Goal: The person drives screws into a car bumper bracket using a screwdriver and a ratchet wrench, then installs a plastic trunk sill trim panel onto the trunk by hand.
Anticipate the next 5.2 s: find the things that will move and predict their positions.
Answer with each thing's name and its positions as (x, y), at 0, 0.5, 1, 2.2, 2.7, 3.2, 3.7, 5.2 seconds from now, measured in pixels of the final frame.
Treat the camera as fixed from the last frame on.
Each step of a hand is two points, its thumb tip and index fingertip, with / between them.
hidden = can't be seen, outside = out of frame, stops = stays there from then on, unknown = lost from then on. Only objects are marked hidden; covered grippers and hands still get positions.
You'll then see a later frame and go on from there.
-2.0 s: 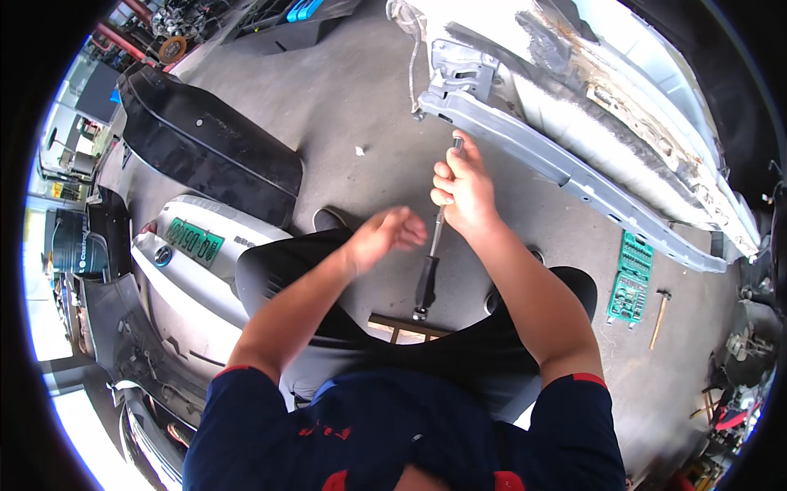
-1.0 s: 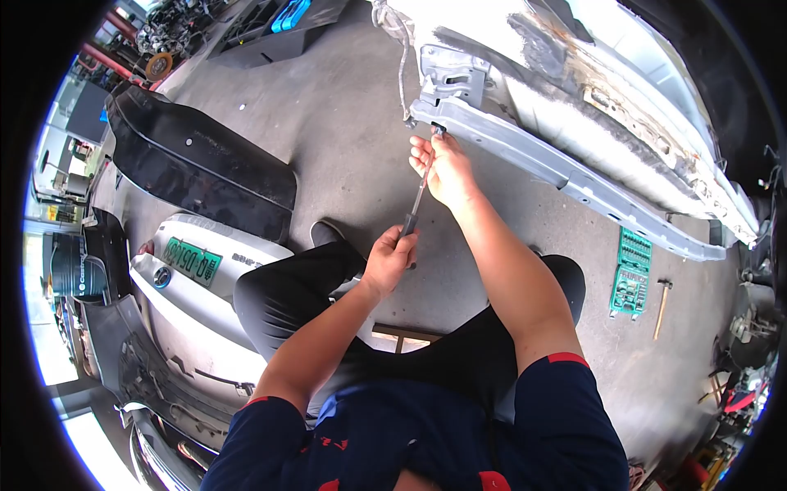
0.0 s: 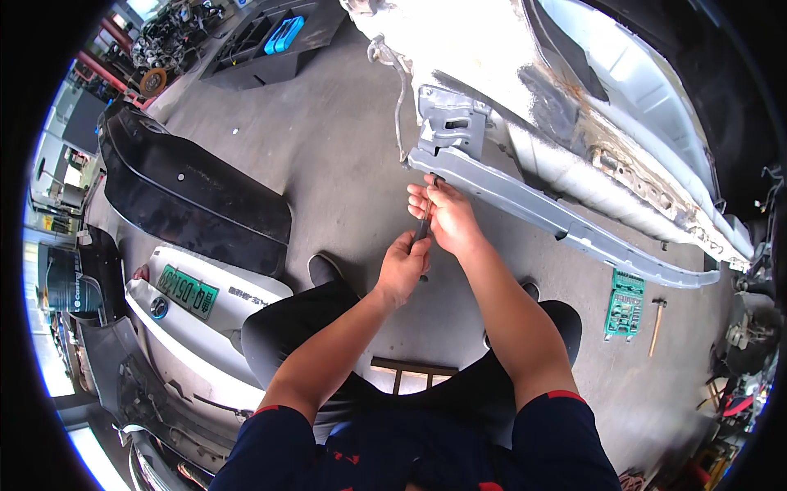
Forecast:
green-handled ratchet wrench: (423, 277) hidden hidden (379, 244) (399, 257) (419, 269) (438, 280) (369, 253)
left hand: (427, 239)/(431, 239) (428, 233)/(431, 234) (427, 231)/(429, 232) (429, 233)/(410, 218) (424, 249)/(407, 238) (421, 248)/(408, 250) (423, 238)/(428, 250) (425, 243)/(408, 239)
right hand: (431, 187)/(426, 179) (434, 182)/(425, 177) (434, 178)/(424, 176) (417, 209)/(429, 225) (418, 219)/(421, 232) (408, 224)/(424, 236) (414, 222)/(421, 236) (415, 210)/(421, 220)

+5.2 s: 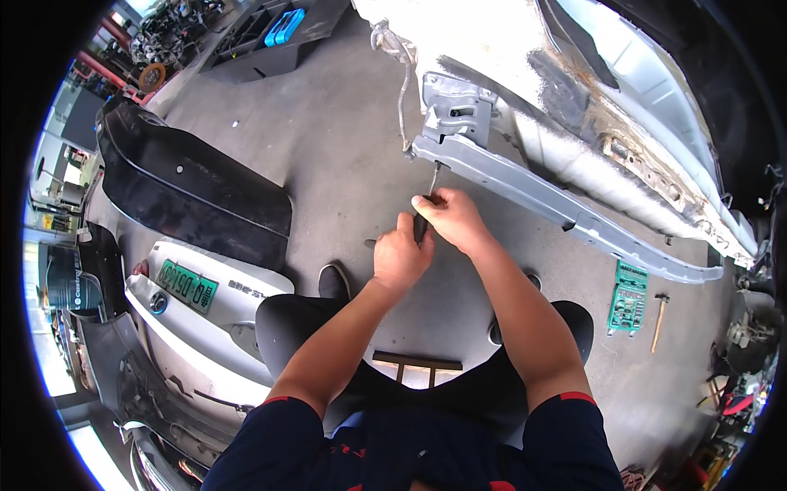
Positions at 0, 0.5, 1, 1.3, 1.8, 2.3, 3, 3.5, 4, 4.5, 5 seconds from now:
green-handled ratchet wrench: (371, 243) (409, 251) (455, 261) (427, 260) (432, 256) (438, 256) (425, 251) (420, 252) (433, 258) (433, 250) (428, 252)
left hand: (430, 233)/(412, 229) (429, 227)/(417, 225) (428, 224)/(431, 216) (423, 213)/(424, 208) (427, 208)/(420, 202) (434, 213)/(424, 206) (411, 187)/(418, 187) (430, 205)/(436, 216) (431, 203)/(434, 199) (431, 203)/(429, 189) (433, 203)/(429, 188)
right hand: (420, 199)/(425, 209) (425, 197)/(422, 216) (461, 272)/(463, 268) (432, 272)/(438, 269) (438, 266)/(445, 271) (447, 264)/(449, 266) (435, 265)/(433, 263) (423, 262)/(429, 260) (445, 274)/(444, 269) (442, 265)/(450, 267) (436, 258)/(441, 261)

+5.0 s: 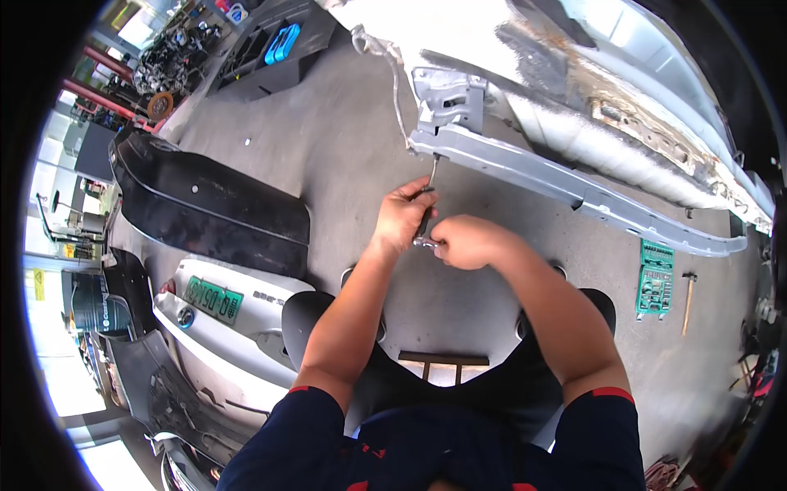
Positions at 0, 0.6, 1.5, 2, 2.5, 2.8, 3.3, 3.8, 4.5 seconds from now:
green-handled ratchet wrench: (434, 244) (435, 247) hidden hidden hidden (442, 262) (454, 267) stops
left hand: (435, 195)/(431, 181) (427, 216)/(445, 218) (428, 225)/(411, 220) (424, 221)/(414, 217) (432, 221)/(416, 209) (426, 213)/(421, 215) (421, 210)/(431, 219) (419, 218)/(419, 222) (420, 218)/(435, 238)
right hand: (442, 249)/(448, 253) (440, 233)/(441, 236) (424, 188)/(433, 204) (420, 189)/(424, 207) (422, 191)/(429, 206) (422, 189)/(426, 205) (418, 190)/(426, 207) (419, 190)/(427, 206) (428, 190)/(419, 189)

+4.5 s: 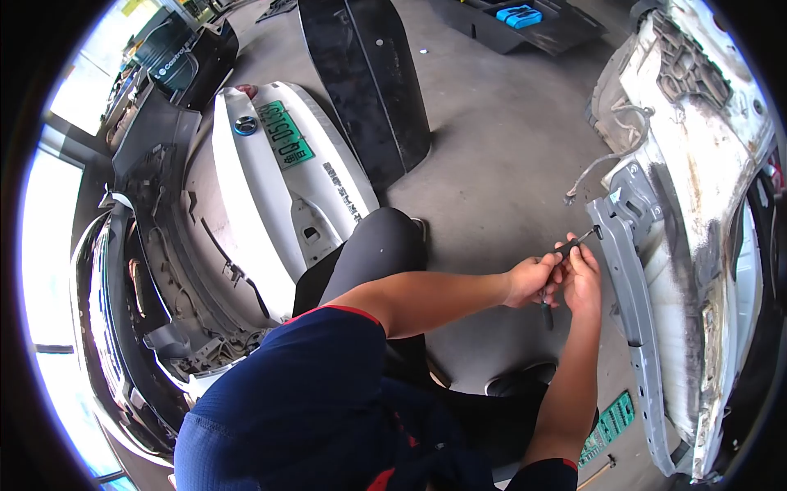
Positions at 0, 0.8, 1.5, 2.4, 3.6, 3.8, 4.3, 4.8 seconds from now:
green-handled ratchet wrench: (547, 313) hidden hidden (541, 295) hidden hidden hidden hidden
left hand: (559, 258)/(554, 280) (561, 266)/(547, 266) (561, 269)/(547, 263) (561, 263)/(555, 272) (564, 267)/(555, 270) (565, 268)/(552, 263) stops
right hand: (577, 246)/(568, 236) (570, 242)/(563, 245) stops

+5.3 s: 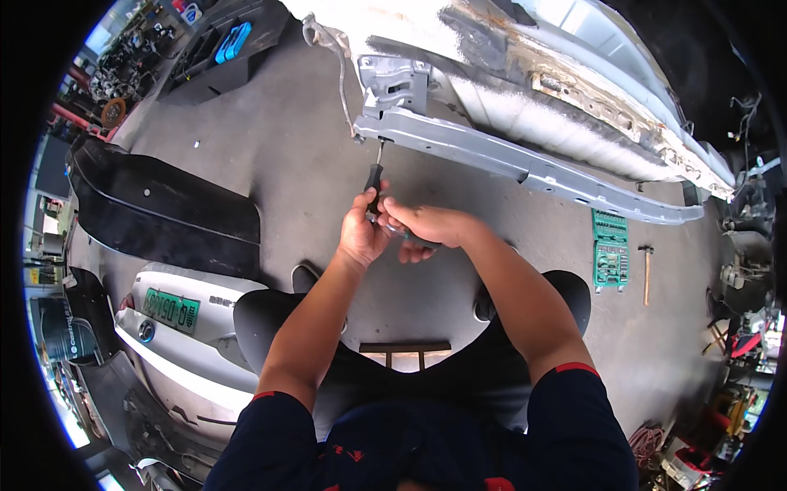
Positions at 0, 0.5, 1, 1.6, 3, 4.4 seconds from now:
green-handled ratchet wrench: (406, 234) (390, 229) (403, 226) hidden (393, 225) (397, 227)
left hand: (372, 190)/(387, 186) (387, 186)/(392, 184) (360, 178)/(379, 174) (387, 180)/(371, 171) (364, 172)/(381, 176) (386, 178)/(392, 179)
right hand: (388, 199)/(396, 236) (382, 238)/(383, 233) (409, 244)/(424, 240) (340, 234)/(342, 237) (395, 231)/(403, 230) (398, 230)/(400, 228)

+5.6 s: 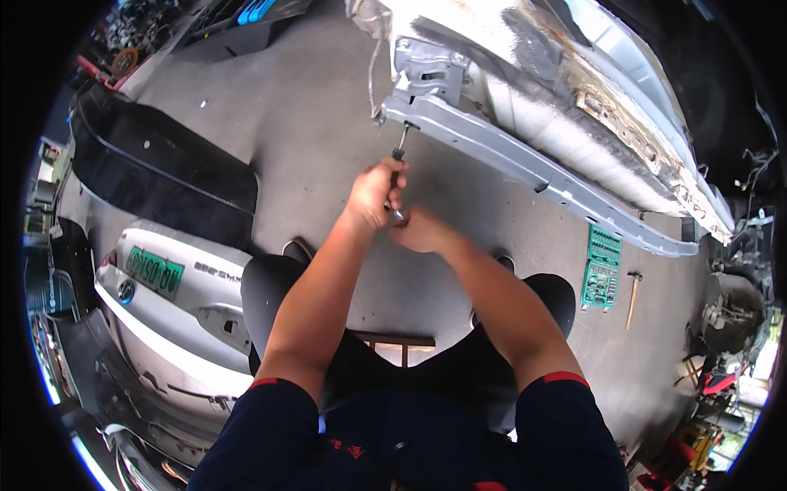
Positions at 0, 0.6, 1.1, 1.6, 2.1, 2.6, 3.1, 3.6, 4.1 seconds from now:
black-handled socket screwdriver: (397, 158) (402, 159) (402, 158) (405, 170) (408, 205) (409, 228) (445, 314) (687, 332) (576, 346)
green-handled ratchet wrench: (400, 217) (417, 217) (416, 216) (429, 227) (416, 255) (416, 286) (443, 354) (644, 336) (546, 356)
left hand: (396, 163)/(404, 166) (405, 166)/(410, 169) (404, 162)/(411, 168) (406, 177)/(412, 173) (412, 213)/(411, 208) (408, 228)/(410, 231) (437, 339)/(437, 328) (446, 352)/(462, 337) (458, 311)/(462, 303)
right hand: (399, 229)/(408, 227) (422, 225)/(425, 226) (420, 222)/(426, 219) (437, 241)/(436, 232) (430, 264)/(428, 259) (404, 272)/(406, 276) (448, 355)/(444, 335) (679, 337)/(672, 325) (569, 338)/(561, 341)

